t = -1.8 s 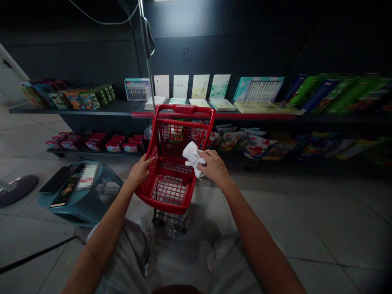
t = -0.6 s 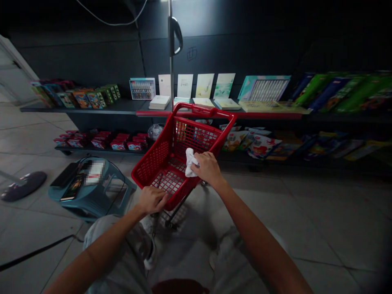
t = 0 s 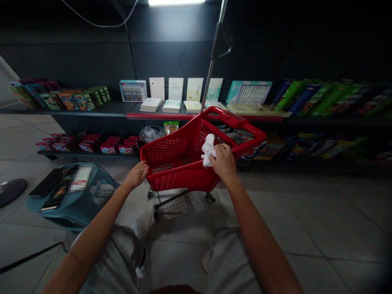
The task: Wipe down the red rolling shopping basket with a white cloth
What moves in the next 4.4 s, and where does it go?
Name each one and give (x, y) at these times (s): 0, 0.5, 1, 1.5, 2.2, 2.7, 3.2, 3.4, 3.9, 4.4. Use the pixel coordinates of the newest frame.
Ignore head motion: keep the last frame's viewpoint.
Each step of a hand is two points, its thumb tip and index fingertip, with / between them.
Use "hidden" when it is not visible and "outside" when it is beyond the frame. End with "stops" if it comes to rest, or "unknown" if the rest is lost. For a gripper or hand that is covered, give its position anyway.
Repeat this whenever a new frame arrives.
white cloth: (208, 150) (228, 144) (189, 159) (212, 148) (217, 148) (173, 162) (206, 151) (188, 157) (169, 160) (216, 148)
left hand: (149, 168)/(148, 176) (153, 160)/(153, 167) (161, 171)/(161, 170) (160, 168)/(160, 168) (158, 170)/(159, 170) stops
right hand: (210, 154)/(210, 151) (235, 148)/(231, 139) (190, 165)/(190, 154) (216, 158)/(215, 146) (226, 155)/(223, 148) (182, 170)/(176, 159) (212, 156)/(210, 153) (195, 161)/(194, 159) (173, 163)/(175, 162) (216, 150)/(218, 151)

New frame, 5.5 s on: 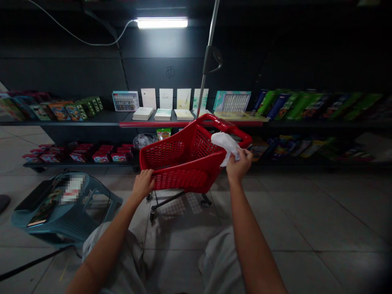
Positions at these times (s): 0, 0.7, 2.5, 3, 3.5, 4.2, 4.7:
white cloth: (227, 146) (210, 160) (192, 165) (167, 173) (165, 174) (188, 173) (159, 182)
left hand: (154, 178)/(155, 174) (155, 180)/(156, 175) (146, 173)/(145, 163) (145, 174)/(148, 165) (144, 175)/(148, 166) (149, 179)/(150, 166) (146, 180)/(149, 166)
right hand: (234, 154)/(235, 147) (201, 165)/(207, 161) (202, 172)/(199, 165) (159, 179)/(163, 178) (165, 175)/(167, 174) (183, 172)/(185, 171) (154, 182)/(158, 181)

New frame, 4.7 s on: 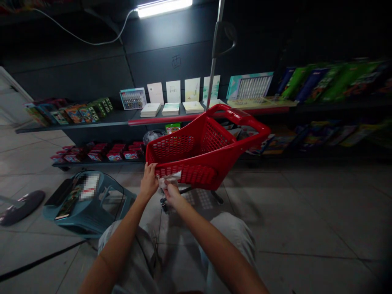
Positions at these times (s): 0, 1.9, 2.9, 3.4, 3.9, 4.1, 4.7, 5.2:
white cloth: (168, 180) hidden (237, 155) (210, 171) (190, 183) (185, 175) (220, 140) (215, 145)
left hand: (155, 178)/(158, 163) (165, 175)/(152, 161) (173, 175)/(170, 158) (173, 175)/(170, 158) (173, 175)/(170, 158) (171, 173)/(169, 157) (171, 174)/(171, 157) (164, 172)/(164, 155)

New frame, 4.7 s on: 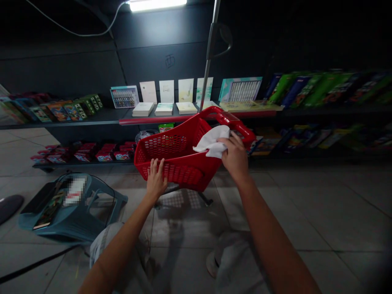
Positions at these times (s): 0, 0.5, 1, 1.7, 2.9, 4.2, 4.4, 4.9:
red rolling shopping basket: (185, 153) (185, 155) (176, 154) (177, 152) (167, 155) (164, 159) stops
white cloth: (213, 142) (208, 148) (181, 161) (192, 154) (183, 158) (209, 140) (211, 139) (221, 137)
left hand: (164, 177)/(163, 159) (157, 175)/(156, 157) (168, 178)/(164, 160) (185, 180)/(174, 162) (162, 177)/(148, 163) (154, 178)/(142, 167) (152, 180)/(139, 168) (151, 183)/(137, 169)
right hand: (227, 149)/(216, 141) (216, 151)/(213, 146) (197, 166)/(187, 162) (199, 159)/(195, 158) (187, 168)/(179, 159) (213, 153)/(205, 142) (215, 152)/(209, 141) (221, 149)/(218, 138)

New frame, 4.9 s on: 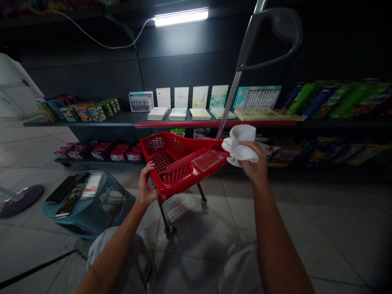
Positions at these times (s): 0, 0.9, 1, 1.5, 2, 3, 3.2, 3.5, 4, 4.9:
white cloth: (240, 145) (204, 159) (212, 154) (234, 148) (201, 159) (197, 156) (180, 153) (165, 165) (202, 150) (188, 150)
left hand: (167, 184)/(154, 169) (162, 180)/(153, 167) (162, 179)/(154, 166) (167, 178)/(159, 166) (169, 179)/(160, 166) (169, 196)/(168, 182) stops
right hand: (240, 156)/(237, 146) (208, 169)/(204, 158) (214, 165)/(213, 159) (235, 156)/(234, 153) (208, 166)/(202, 161) (208, 166)/(195, 157) (196, 163)/(177, 154) (179, 171)/(167, 171) (204, 150)/(207, 148) (189, 149)/(186, 143)

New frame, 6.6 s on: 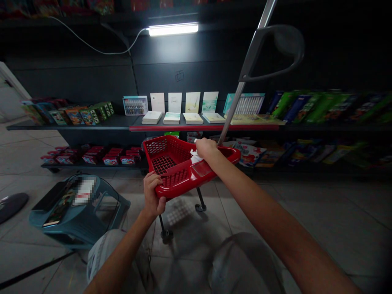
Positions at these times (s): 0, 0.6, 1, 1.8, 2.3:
white cloth: (196, 156) (181, 162) (186, 157) (242, 124) (214, 143)
left hand: (164, 198)/(163, 183) (162, 198)/(160, 184) (163, 198)/(161, 184) (141, 196)/(144, 184) (124, 191)/(132, 182)
right hand: (196, 149)/(198, 147) (187, 160)/(181, 155) (192, 158)/(186, 156) (239, 134)/(249, 122) (213, 146)/(216, 140)

